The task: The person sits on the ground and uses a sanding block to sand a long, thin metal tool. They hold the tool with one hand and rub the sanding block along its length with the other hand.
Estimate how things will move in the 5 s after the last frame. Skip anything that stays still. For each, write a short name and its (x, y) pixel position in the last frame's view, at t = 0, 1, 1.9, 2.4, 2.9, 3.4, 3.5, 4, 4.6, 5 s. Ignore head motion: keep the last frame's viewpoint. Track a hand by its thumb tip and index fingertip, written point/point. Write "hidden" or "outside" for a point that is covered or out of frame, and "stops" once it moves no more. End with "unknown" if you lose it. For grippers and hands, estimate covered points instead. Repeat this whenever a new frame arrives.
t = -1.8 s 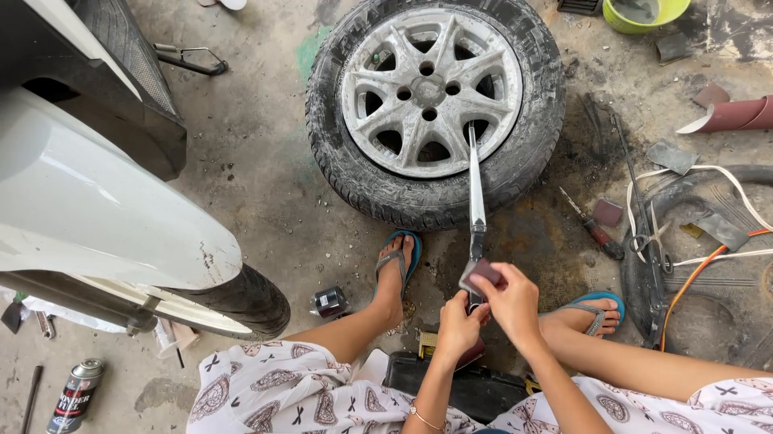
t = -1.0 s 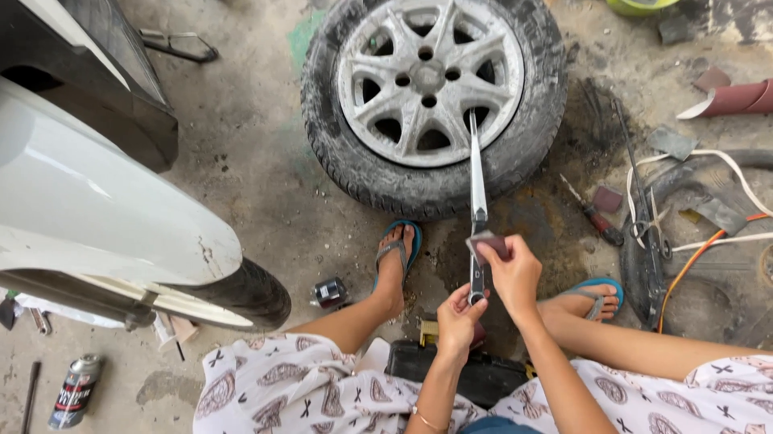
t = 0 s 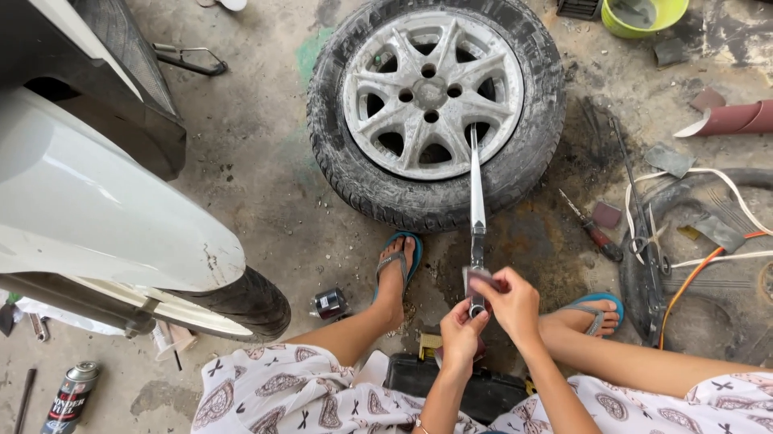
folded maroon sandpaper: (479, 282) (479, 264) (486, 291) (491, 269) (482, 267) (478, 290) (478, 281) (479, 271) (484, 286) (484, 284)
left hand: (487, 312)/(482, 295) (489, 314)/(484, 296) (436, 275)/(458, 264) (441, 290)/(470, 286) (443, 289)/(471, 287) (444, 292)/(468, 287) (445, 291)/(471, 284) (453, 288)/(473, 285) (459, 293)/(470, 287) (462, 292)/(467, 285)

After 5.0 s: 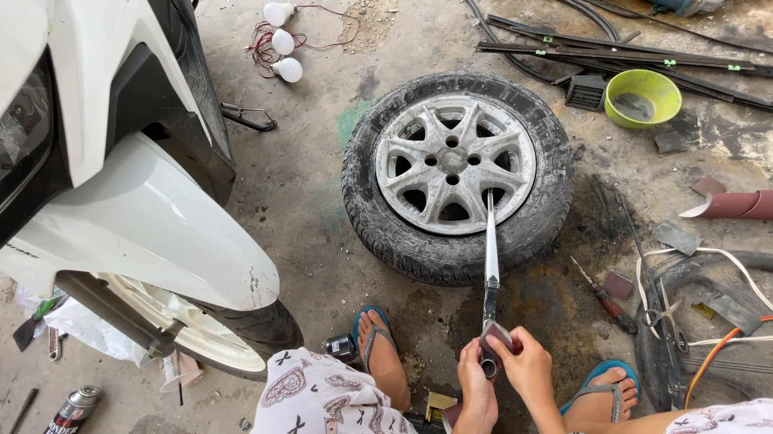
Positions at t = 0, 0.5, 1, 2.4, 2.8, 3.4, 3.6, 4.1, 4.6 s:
folded maroon sandpaper: (496, 336) (492, 312) (492, 321) (493, 313) (495, 328) (493, 333) (494, 317) (492, 344) (497, 318)
left hand: (475, 344)/(479, 338) (477, 352)/(483, 339) (477, 352)/(482, 338) (472, 348)/(481, 334) (465, 342)/(479, 334) (470, 334)/(481, 324) (474, 321)/(480, 313) (472, 324)/(478, 319) (473, 324)/(480, 319)
right hand: (490, 339)/(508, 354) (488, 315)/(504, 330) (487, 326)/(508, 341) (488, 317)/(508, 334) (485, 334)/(508, 346) (487, 336)/(503, 351) (487, 324)/(505, 338) (485, 354)/(505, 360) (486, 326)/(509, 339)

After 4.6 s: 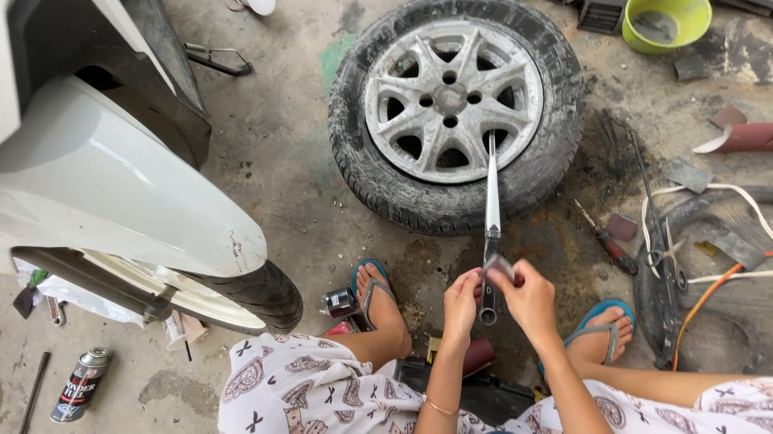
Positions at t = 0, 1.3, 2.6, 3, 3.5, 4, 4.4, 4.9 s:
folded maroon sandpaper: (499, 268) (491, 280) (494, 275) (494, 284) (494, 277) (493, 272) (493, 270) (497, 288)
left hand: (474, 274)/(482, 269) (455, 271)/(466, 263) (469, 275)/(481, 267) stops
right hand: (487, 276)/(511, 288) (483, 288)/(506, 299) (486, 280)/(499, 282) (487, 291)/(505, 297) (490, 283)/(505, 291) (485, 277)/(502, 285) (484, 274)/(502, 283) (489, 295)/(506, 298)

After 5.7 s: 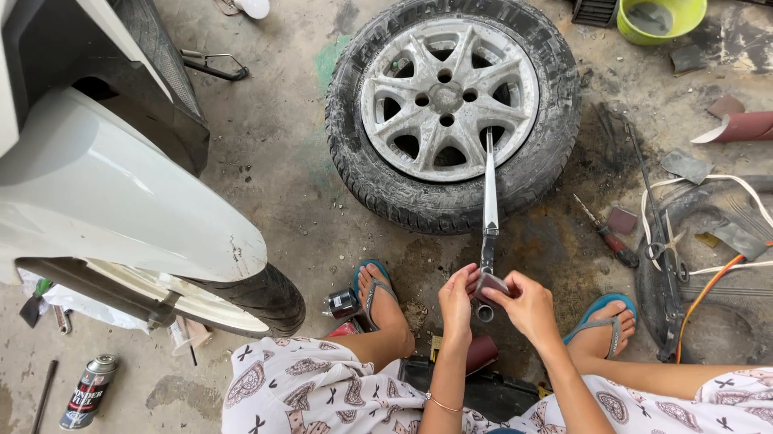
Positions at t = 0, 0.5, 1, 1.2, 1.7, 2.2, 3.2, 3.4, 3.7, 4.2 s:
folded maroon sandpaper: (492, 286) (491, 263) (493, 271) (493, 267) (492, 260) (491, 287) (494, 258) (496, 287) (492, 276) (485, 282)
right hand: (484, 292)/(504, 296) (480, 271)/(503, 278) (482, 281)/(504, 286) (484, 278)/(505, 285) (485, 268)/(504, 276) (484, 295)/(504, 299) (486, 264)/(508, 273) (487, 296)/(509, 301) (484, 288)/(504, 291) (482, 291)/(503, 295)

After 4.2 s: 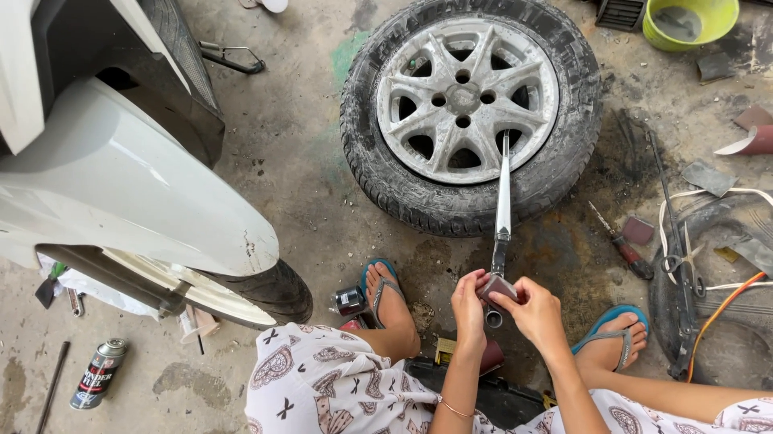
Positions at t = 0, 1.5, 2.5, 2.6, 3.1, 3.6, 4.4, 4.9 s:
folded maroon sandpaper: (496, 288) (506, 239) (497, 241) (493, 228) (495, 246) (496, 238) stops
left hand: (472, 275)/(484, 269) (482, 278)/(502, 280) stops
right hand: (492, 297)/(513, 302) (495, 240)/(519, 249) (488, 245)/(513, 250) (488, 229)/(508, 239) (485, 252)/(510, 260) (489, 239)/(512, 247) stops

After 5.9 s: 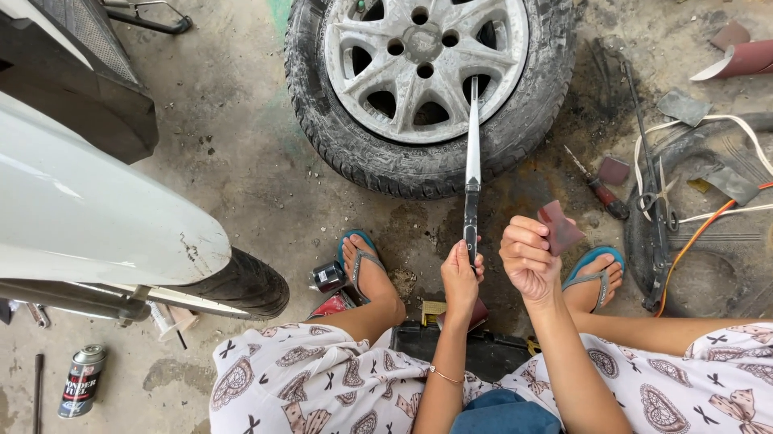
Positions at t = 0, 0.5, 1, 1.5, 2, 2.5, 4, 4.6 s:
folded maroon sandpaper: (559, 227) (574, 230) (475, 200) (516, 187) (480, 209) (485, 227) (492, 230) (483, 240)
left hand: (461, 243)/(479, 239) (462, 243)/(482, 239) (464, 243)/(483, 242) (463, 243)/(482, 240) (463, 241)/(481, 238) (464, 242)/(470, 233) (454, 238)/(474, 228) (435, 236)/(461, 227)
right hand: (555, 217)/(548, 228) (555, 230)/(559, 233) (466, 209)/(488, 215) (507, 189)/(529, 201) (474, 214)/(493, 219) (473, 234)/(495, 243) (485, 229)/(506, 240) (474, 244)/(494, 252)

